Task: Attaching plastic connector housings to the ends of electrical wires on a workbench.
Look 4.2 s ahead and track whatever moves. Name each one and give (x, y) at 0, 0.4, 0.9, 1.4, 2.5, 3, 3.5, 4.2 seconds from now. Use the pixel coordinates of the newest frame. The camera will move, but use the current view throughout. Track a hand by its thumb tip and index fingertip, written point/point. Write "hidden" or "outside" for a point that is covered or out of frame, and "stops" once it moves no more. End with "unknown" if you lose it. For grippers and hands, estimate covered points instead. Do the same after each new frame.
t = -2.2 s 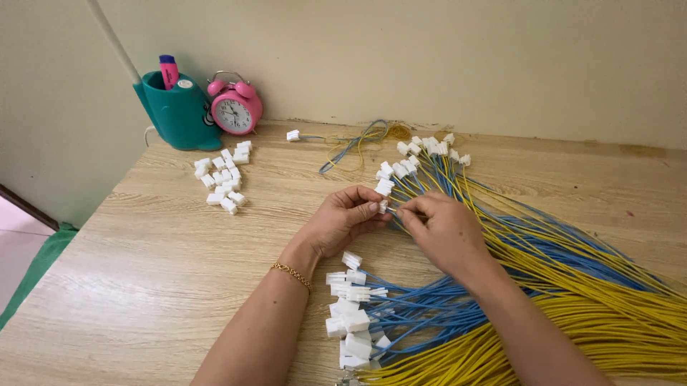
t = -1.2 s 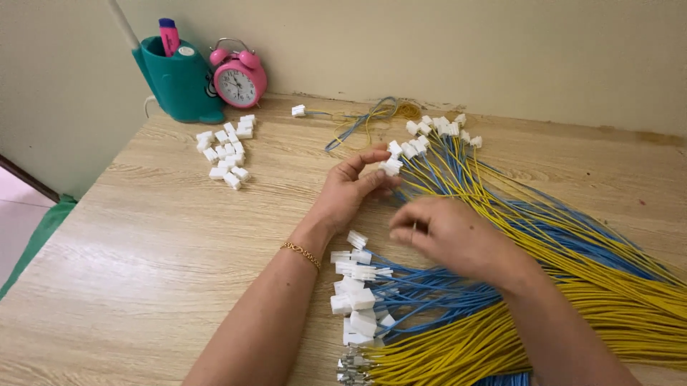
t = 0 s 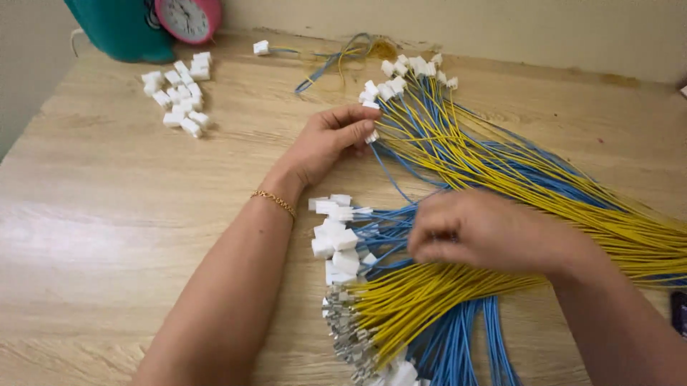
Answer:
yellow wire with metal terminal: hidden hidden hidden (384, 286) (397, 139) (394, 140) (392, 140) (386, 143)
left hand: (372, 127)/(378, 117) (372, 124)/(378, 117) (371, 125)/(376, 117) (371, 128)/(377, 119) (369, 128)/(374, 122) (361, 129)/(364, 126) stops
right hand: (412, 262)/(414, 263) (418, 298)/(426, 297) (413, 289)/(416, 296) (385, 288)/(384, 287) (410, 147)/(409, 144) (405, 138)/(402, 149) (404, 140)/(400, 151) (398, 146)/(394, 157)

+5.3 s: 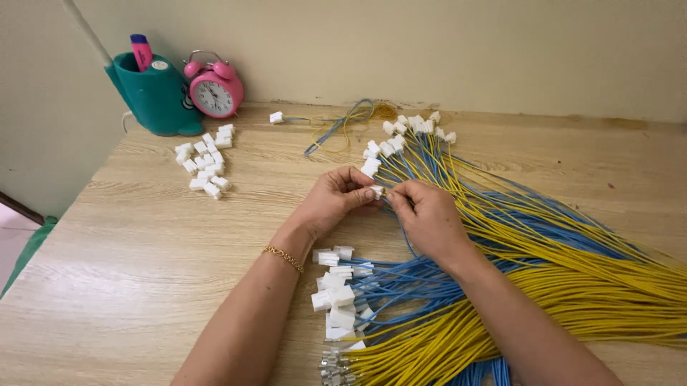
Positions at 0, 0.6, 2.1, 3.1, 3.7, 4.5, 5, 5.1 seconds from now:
white connector with blue wire: (377, 192) (371, 178) hidden hidden hidden hidden hidden hidden
white connector with blue wire: hidden hidden (372, 184) (381, 186) (377, 188) (379, 190) (383, 190) (385, 187)
yellow wire with metal terminal: hidden hidden hidden (373, 272) (393, 191) (389, 195) (393, 193) (395, 191)
left hand: (378, 194)/(375, 183) (372, 184)/(375, 169) (375, 184)/(381, 179) (369, 183)/(379, 177) (366, 181)/(375, 178) (375, 189)/(380, 182) (381, 189)/(386, 180) (382, 188)/(386, 177)
right hand: (394, 194)/(390, 201) (391, 246)/(385, 245) (406, 298)/(401, 300) (388, 285)/(381, 284) (401, 195)/(399, 196) (396, 192)/(392, 201) (395, 191)/(391, 195) (399, 190)/(396, 187)

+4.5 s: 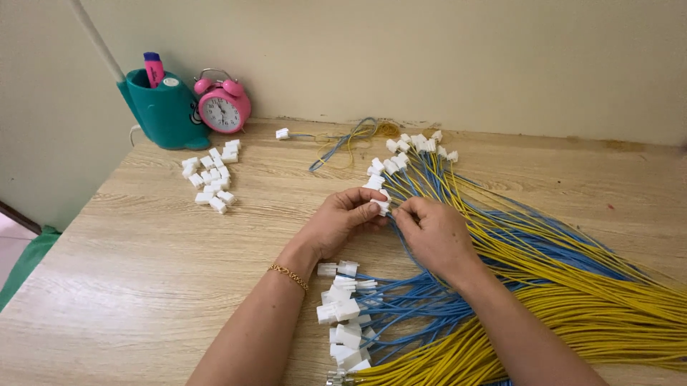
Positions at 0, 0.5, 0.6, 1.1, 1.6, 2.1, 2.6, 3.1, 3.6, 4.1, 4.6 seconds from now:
white connector with blue wire: hidden hidden hidden (345, 284) (348, 261) (371, 199) (368, 200) (373, 203) stops
yellow wire with metal terminal: hidden hidden hidden hidden hidden hidden hidden (371, 363) (395, 218) (389, 208) (387, 207)
left hand: (379, 206)/(384, 199) (385, 206)/(390, 197) (386, 205)/(389, 195) (376, 194)/(380, 180) (379, 199)/(388, 199) (370, 196)/(380, 194) (371, 199)/(376, 189) stops
right hand: (401, 210)/(397, 219) (399, 208)/(395, 212) (404, 208)/(400, 205) (378, 276)/(381, 278) (388, 268)/(389, 273) (406, 238)/(403, 243) (388, 321)/(397, 325) (370, 360)/(378, 364) (404, 222)/(402, 224) (398, 211)/(396, 214) (399, 210)/(398, 215)

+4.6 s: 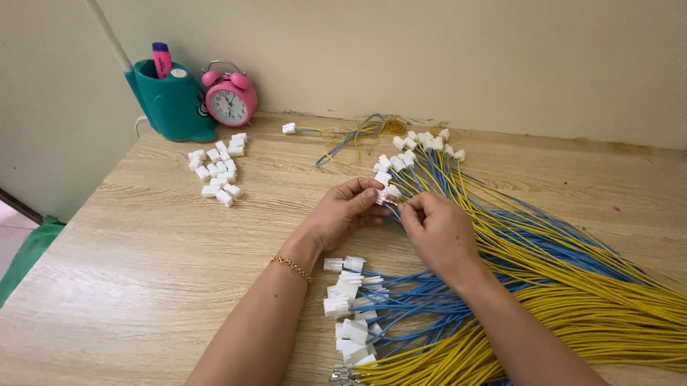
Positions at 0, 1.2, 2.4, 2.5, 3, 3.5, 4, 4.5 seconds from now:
white connector with blue wire: hidden hidden (352, 279) (352, 279) (373, 213) (381, 199) stops
yellow wire with metal terminal: hidden hidden hidden hidden hidden hidden (381, 357) (397, 210)
left hand: (377, 191)/(383, 186) (386, 192)/(389, 187) (383, 192)/(388, 184) (383, 192)/(388, 183) (368, 175)/(392, 187) (387, 199)/(390, 194) (384, 197)/(389, 190) (379, 196)/(389, 187)
right hand: (407, 207)/(405, 212) (401, 210)/(399, 212) (379, 275)/(387, 278) (384, 284)/(387, 284) (402, 238)/(400, 243) (395, 336)/(400, 337) (381, 356)/(392, 361) (407, 212)/(401, 212)

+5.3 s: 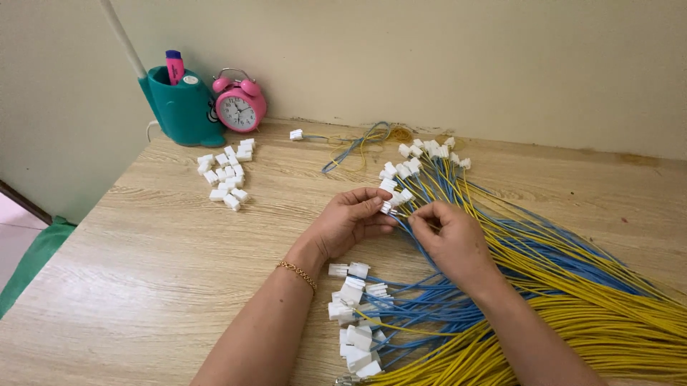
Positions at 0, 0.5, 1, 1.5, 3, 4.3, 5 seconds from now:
white connector with blue wire: (359, 270) (359, 270) (359, 270) (359, 270) (356, 278) (385, 206) (385, 207)
yellow wire with metal terminal: (376, 322) (376, 322) (376, 322) (372, 319) (370, 258) (401, 220) (400, 218)
left hand: (382, 201)/(389, 198) (387, 205)/(391, 199) (395, 206)/(397, 198) (386, 196)/(390, 184) (381, 191)/(386, 187) (380, 199)/(386, 192) (380, 203)/(384, 196)
right hand: (412, 220)/(412, 220) (405, 222)/(409, 223) (407, 214)/(405, 214) (381, 335)/(385, 317) (363, 275)/(367, 270) (406, 225)/(406, 231) (412, 220)/(407, 233)

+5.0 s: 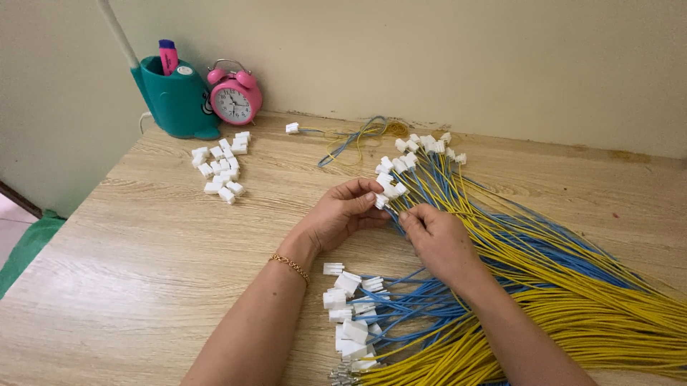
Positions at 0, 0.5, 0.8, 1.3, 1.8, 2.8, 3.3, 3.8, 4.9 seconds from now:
white connector with blue wire: (381, 200) (389, 207) (395, 209) (390, 201) (386, 194) hidden hidden hidden hidden
white connector with blue wire: (372, 284) (372, 284) (372, 284) (372, 284) (372, 284) (391, 209) (380, 209) (390, 207) (386, 210)
left hand: (376, 197)/(381, 190) (382, 203)/(386, 195) (391, 203)/(394, 195) (387, 198)/(391, 188) (378, 190)/(382, 176) (392, 210)/(395, 200) (379, 209)/(383, 201) (392, 207)/(394, 198) (386, 214)/(393, 202)
right hand: (408, 214)/(403, 227) (403, 213)/(403, 222) (405, 213)/(407, 217) (405, 292)/(401, 280) (403, 287)/(405, 285) (409, 257)/(411, 255) unknown

